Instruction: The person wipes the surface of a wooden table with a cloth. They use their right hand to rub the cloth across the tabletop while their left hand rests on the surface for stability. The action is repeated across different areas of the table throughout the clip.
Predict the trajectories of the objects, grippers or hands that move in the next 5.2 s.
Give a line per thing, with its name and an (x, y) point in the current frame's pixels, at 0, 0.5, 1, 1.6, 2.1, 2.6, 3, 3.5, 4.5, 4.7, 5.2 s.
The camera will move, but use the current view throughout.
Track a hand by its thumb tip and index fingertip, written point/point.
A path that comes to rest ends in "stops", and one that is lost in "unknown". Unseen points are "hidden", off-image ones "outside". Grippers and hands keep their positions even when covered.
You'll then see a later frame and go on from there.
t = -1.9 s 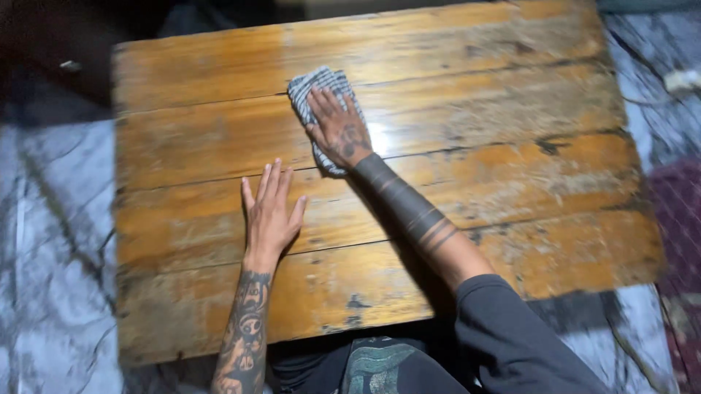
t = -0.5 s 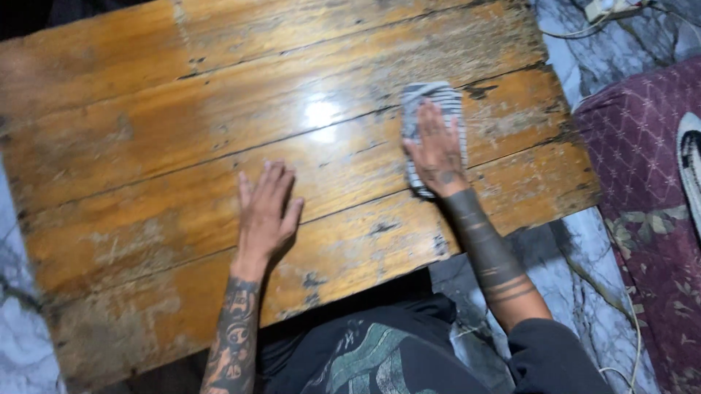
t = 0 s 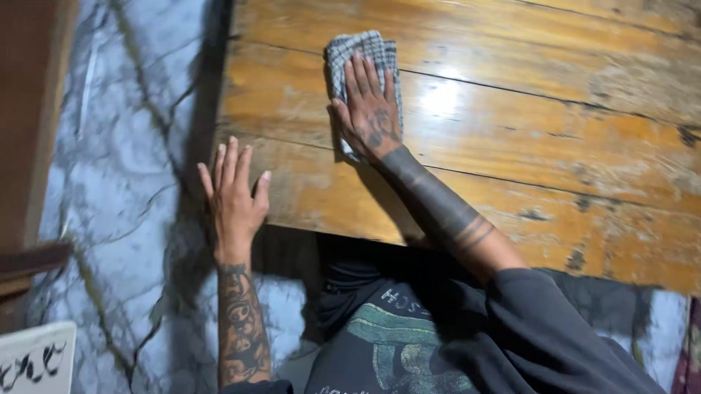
black and white checkered cloth: (365, 91) (224, 122) (312, 194) (616, 243) outside outside (491, 123) (269, 100) (446, 13) (556, 39) outside
left hand: (268, 177)/(253, 149) (222, 212)/(210, 188) (287, 206)/(274, 180) (554, 253)/(576, 222) (622, 256)/(643, 230) (566, 206)/(581, 179) (406, 122)/(407, 85) (238, 129)/(222, 98) (422, 69)/(420, 27) (511, 69)/(516, 32) (600, 74)/(601, 40)
right hand: (335, 100)/(347, 62) (195, 148)/(190, 107) (290, 221)/(283, 183) (580, 240)/(609, 215) outside (669, 147)/outside (457, 131)/(478, 92) (241, 123)/(239, 76) (421, 23)/outside (530, 41)/(549, 5) outside

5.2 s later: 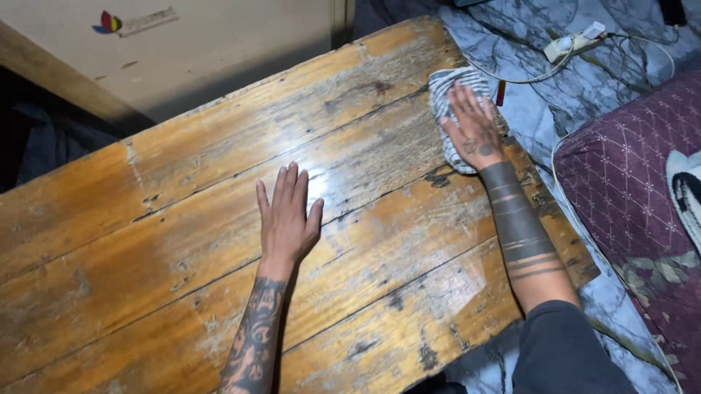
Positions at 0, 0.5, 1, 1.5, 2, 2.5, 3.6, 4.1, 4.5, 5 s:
black and white checkered cloth: (463, 116) (432, 52) (256, 115) (66, 192) outside (41, 326) (449, 98) (491, 176) (357, 245) (93, 376)
left hand: (323, 202)/(306, 173) (311, 208)/(304, 181) (126, 294)/(96, 270) outside outside outside (348, 261)/(338, 228) (345, 280)/(336, 246) (266, 339)/(252, 309) outside
right hand: (439, 120)/(446, 91) (410, 56)/(416, 25) (231, 130)/(230, 96) (34, 215)/(28, 177) outside (21, 359)/outside (429, 103)/(433, 71) (472, 184)/(478, 149) (336, 261)/(337, 224) outside/(54, 371)

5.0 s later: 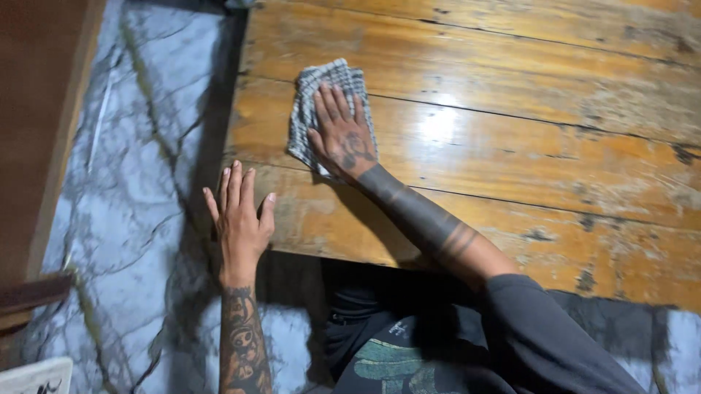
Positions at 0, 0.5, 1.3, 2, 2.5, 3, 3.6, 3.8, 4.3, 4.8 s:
black and white checkered cloth: (331, 117) (237, 160) (496, 235) outside outside (512, 137) (273, 119) (252, 100) (320, 34) (555, 70)
left hand: (275, 197)/(254, 172) (222, 234)/(200, 210) (463, 231)/(467, 200) (630, 266)/(646, 242) (593, 198)/(602, 172) (386, 134)/(377, 103) (244, 163)/(228, 132) (244, 165)/(223, 130) (314, 122)/(301, 85) (514, 117)/(518, 75)
right hand: (308, 131)/(316, 92) (209, 182)/(204, 141) (473, 246)/(483, 210) outside outside (483, 150)/(495, 111) (254, 138)/(250, 96) (229, 113)/(224, 73) (302, 41)/(306, 2) (532, 71)/(554, 38)

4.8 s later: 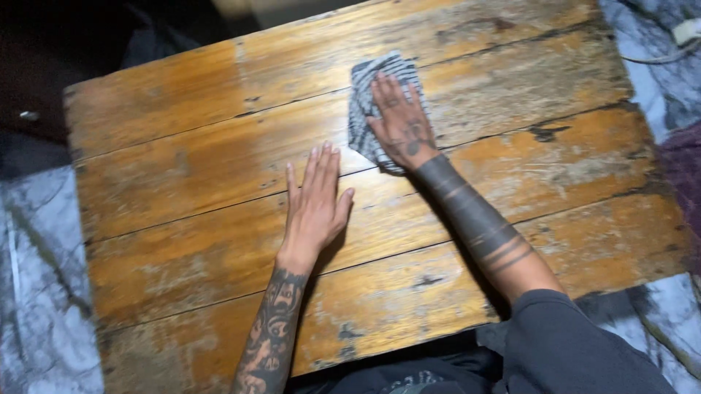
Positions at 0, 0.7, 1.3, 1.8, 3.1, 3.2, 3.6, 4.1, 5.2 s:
black and white checkered cloth: (388, 111) (590, 60) (519, 7) (316, 59) (141, 204) (158, 196) (304, 135) (541, 66) (404, 191)
left hand: (351, 190)/(336, 150) (468, 149)/(458, 118) (390, 161)/(380, 128) (167, 235)/(132, 217) (134, 265)/(97, 250) (146, 266)/(114, 247) (282, 211)/(262, 181) (434, 227)/(427, 190) (298, 283)/(280, 251)
right hand: (367, 121)/(371, 84) (572, 60)/(586, 29) (496, 8)/outside (295, 72)/(295, 33) (126, 225)/(108, 190) (146, 218)/(129, 184) (288, 149)/(283, 113) (519, 66)/(535, 33) (380, 201)/(390, 165)

